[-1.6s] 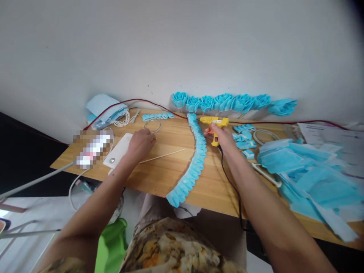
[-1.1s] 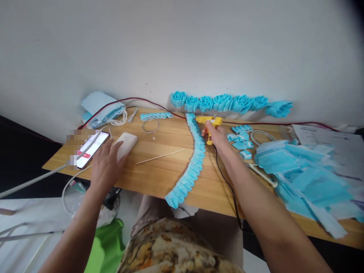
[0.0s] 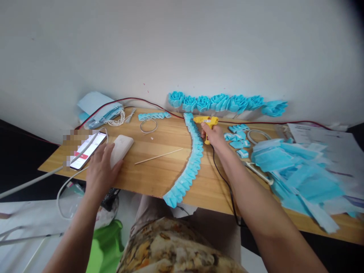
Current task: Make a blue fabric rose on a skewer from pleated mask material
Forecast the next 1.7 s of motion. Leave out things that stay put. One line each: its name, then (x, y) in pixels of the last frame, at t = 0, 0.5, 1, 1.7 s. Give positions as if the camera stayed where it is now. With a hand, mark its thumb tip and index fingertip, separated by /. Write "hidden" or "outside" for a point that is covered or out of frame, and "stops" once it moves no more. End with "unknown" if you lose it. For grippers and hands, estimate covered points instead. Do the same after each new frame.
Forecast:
wooden skewer: (159, 156) (159, 155) (164, 138) (162, 139)
left hand: (121, 158)/(113, 143) (170, 153)/(173, 150) (172, 132)/(175, 130) (174, 128)/(176, 129)

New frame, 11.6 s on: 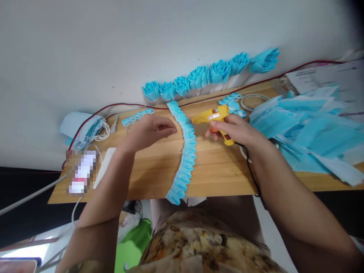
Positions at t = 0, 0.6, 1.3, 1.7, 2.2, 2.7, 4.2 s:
yellow hot glue gun: (218, 118) (211, 118) (208, 118) (208, 118) (213, 114) (215, 112) (219, 110)
left hand: (172, 129)/(169, 135) (180, 130)/(182, 132) (166, 124)/(171, 123) (153, 133)/(154, 134) (183, 132)/(185, 134) (181, 134)/(186, 134) unknown
right hand: (204, 122)/(207, 135) (202, 116)/(198, 123) (199, 118)/(193, 124) (199, 118)/(195, 126) (208, 112)/(199, 118) (209, 109)/(201, 113) (221, 105)/(207, 106)

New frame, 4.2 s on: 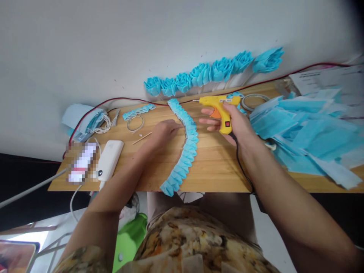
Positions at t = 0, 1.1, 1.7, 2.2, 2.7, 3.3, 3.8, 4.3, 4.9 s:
yellow hot glue gun: (219, 107) (222, 105) (221, 125) (217, 123) (217, 121) (217, 118) (231, 122) (259, 144) (222, 154)
wooden skewer: hidden (151, 160) (164, 144) (173, 146) (178, 141) (136, 178) (145, 181) (173, 188) (175, 187)
right hand: (221, 102)/(207, 103) (227, 100)/(210, 101) (224, 117)/(212, 120) (218, 115)/(206, 118) unknown

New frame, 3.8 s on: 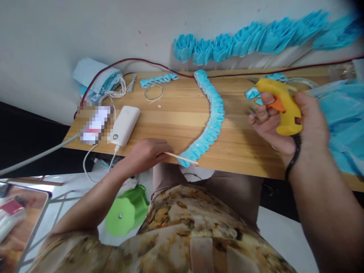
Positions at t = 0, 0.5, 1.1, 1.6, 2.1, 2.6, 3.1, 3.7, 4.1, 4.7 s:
yellow hot glue gun: (283, 99) (314, 127) (252, 137) (255, 135) stops
wooden skewer: (164, 152) (192, 163) (195, 162) (185, 157) (183, 158) (174, 154) (173, 152) (171, 152) (176, 151) (173, 149)
long pleated blue strip: (217, 118) (217, 118) (217, 118) (217, 118) (217, 118) (219, 124) (220, 117) (205, 91) stops
left hand: (171, 153)/(172, 156) (199, 164)/(195, 167) (202, 163)/(199, 167) (192, 157)/(191, 162) (189, 159)/(189, 162) (177, 154)/(177, 158) (177, 152)/(179, 156) (172, 151)/(178, 152) (177, 151)/(182, 152) (174, 149)/(180, 150)
right hand: (289, 92)/(270, 96) (316, 128)/(279, 124) (255, 149)/(254, 128) (241, 146)/(238, 150) (229, 84)/(222, 86) (208, 79)/(206, 80) (208, 69)/(205, 70) (217, 36)/(208, 36) (227, 22)/(223, 32) (225, 16)/(223, 23)

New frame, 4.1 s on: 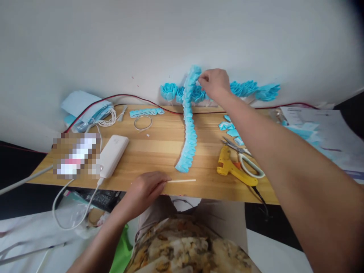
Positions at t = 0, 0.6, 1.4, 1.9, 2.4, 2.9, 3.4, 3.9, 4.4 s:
wooden skewer: (163, 181) (160, 179) (153, 166) (162, 172) (165, 167) stops
left hand: (164, 181)/(169, 181) (162, 179)/(167, 179) (153, 167)/(156, 169) (164, 172)/(168, 172) (168, 168)/(172, 168) stops
right hand: (199, 79)/(197, 85) (197, 76)/(196, 80) (196, 171)/(188, 175) (199, 175)/(195, 179) (199, 178)/(196, 177) (200, 178)/(197, 177) (200, 178)/(196, 177) (206, 180)/(202, 178) (201, 180)/(198, 177)

